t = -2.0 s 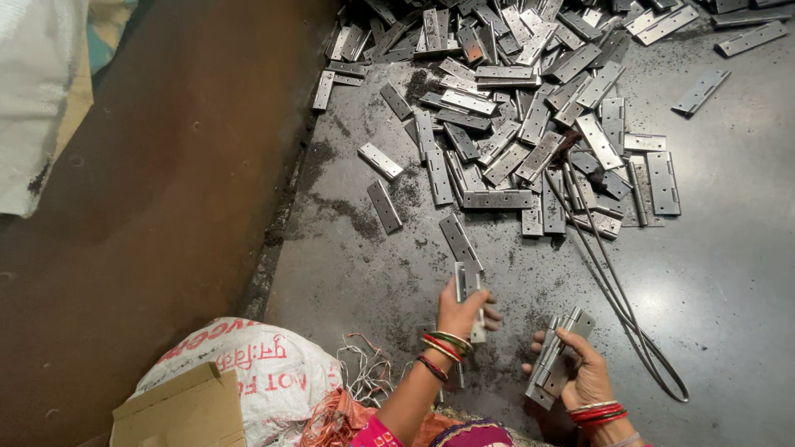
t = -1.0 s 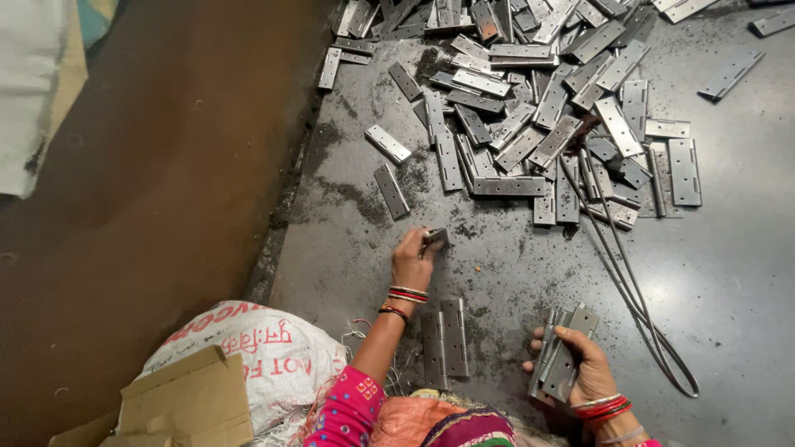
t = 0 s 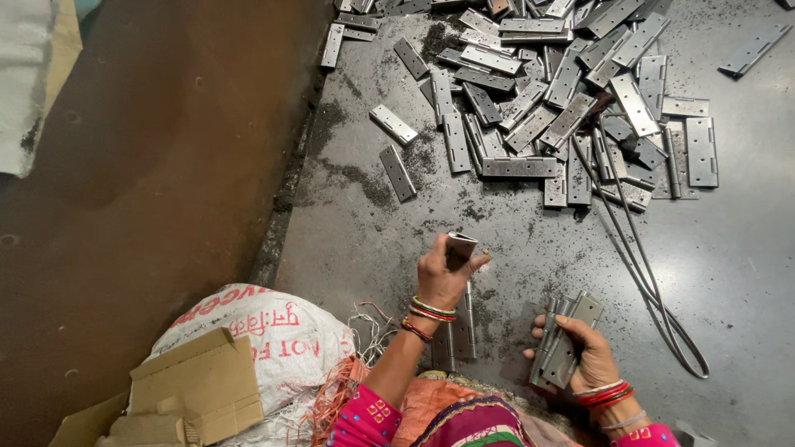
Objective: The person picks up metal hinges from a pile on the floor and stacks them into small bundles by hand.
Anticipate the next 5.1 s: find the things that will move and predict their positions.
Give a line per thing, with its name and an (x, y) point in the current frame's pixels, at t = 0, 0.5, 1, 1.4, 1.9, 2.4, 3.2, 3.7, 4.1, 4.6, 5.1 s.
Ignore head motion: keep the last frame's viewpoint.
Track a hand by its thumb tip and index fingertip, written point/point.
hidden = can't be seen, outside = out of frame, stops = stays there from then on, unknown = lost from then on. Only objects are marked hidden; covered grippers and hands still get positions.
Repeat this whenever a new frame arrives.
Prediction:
bundle of metal hinges: (564, 343) (558, 351) (553, 352) (559, 352) (547, 354) (545, 351) (552, 342) (549, 329) (545, 314) (545, 325) (594, 329)
steel hinge: (442, 345) (442, 336) (443, 327) (443, 289) (525, 337) hidden hidden hidden hidden hidden hidden
grey steel hinge: (461, 250) (470, 313) (462, 321) (462, 321) (462, 321) (469, 305) (540, 330) hidden hidden hidden hidden
dark steel hinge: (397, 173) (397, 173) (397, 173) (397, 173) (397, 173) (397, 173) (397, 173) (394, 154) (397, 154) (408, 183) (562, 299)
left hand: (488, 255)/(460, 242) (486, 313)/(468, 301) (450, 325)/(433, 315) (443, 294)/(437, 291) (530, 342)/(522, 322) (478, 324)/(455, 294) (525, 322)/(524, 309) (419, 160)/(398, 157) (405, 142)/(386, 137) (415, 175)/(409, 177) (577, 310)/(574, 289)
right hand: (564, 318)/(547, 317) (564, 322)/(542, 315) (557, 325)/(536, 317) (564, 326)/(542, 315) (553, 331)/(537, 321) (552, 332)/(535, 317) (565, 326)/(549, 314) (558, 313)/(537, 299) (550, 302)/(537, 290) (551, 309)/(537, 293) (617, 318)/(580, 295)

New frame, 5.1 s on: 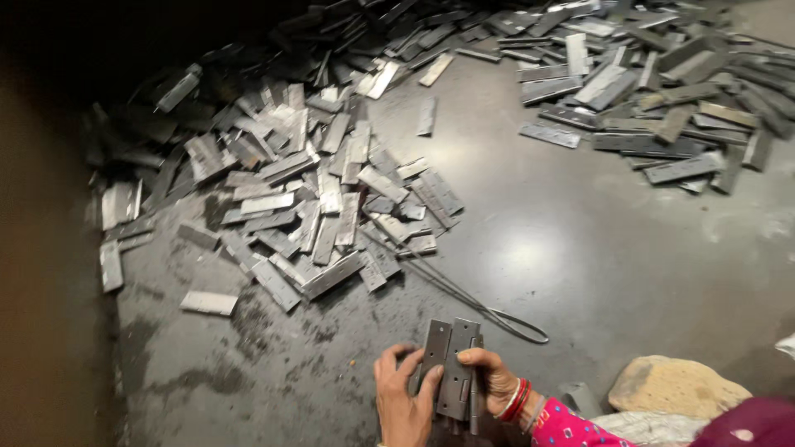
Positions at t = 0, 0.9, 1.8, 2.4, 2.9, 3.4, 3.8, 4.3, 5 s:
looped wire hook: (470, 298) (470, 298) (285, 226) (260, 265) (363, 314) (263, 143) (330, 188) (398, 258) (335, 191)
left hand: (435, 368)/(424, 351) (506, 370)/(497, 350) (320, 384)/(313, 373) (267, 393)/(266, 386) (273, 398)/(270, 390) (290, 375)/(288, 367) (283, 376)/(282, 370) (297, 400)/(297, 392) (310, 375)/(309, 368)
right hand: (463, 353)/(434, 351) (609, 209)/(599, 204) (305, 257)/(291, 238) (274, 305)/(259, 283) (404, 358)/(387, 332) (275, 164)/(267, 154) (354, 218)/(350, 201) (413, 286)/(411, 261) (353, 236)/(351, 209)

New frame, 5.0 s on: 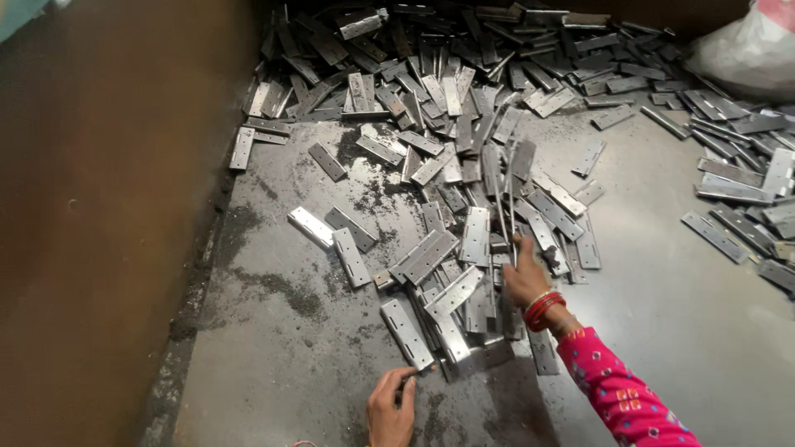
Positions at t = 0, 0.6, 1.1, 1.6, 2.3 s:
looped wire hook: (507, 211) (576, 337) (574, 343) outside (689, 420)
left hand: (411, 382)/(411, 374) (422, 423)/(423, 412) (421, 426)/(423, 415) outside/(462, 444) (438, 393)/(430, 376)
right hand: (509, 267)/(518, 238) (578, 384)/(584, 352) (588, 421)/(593, 383) outside (524, 435)/(540, 401)

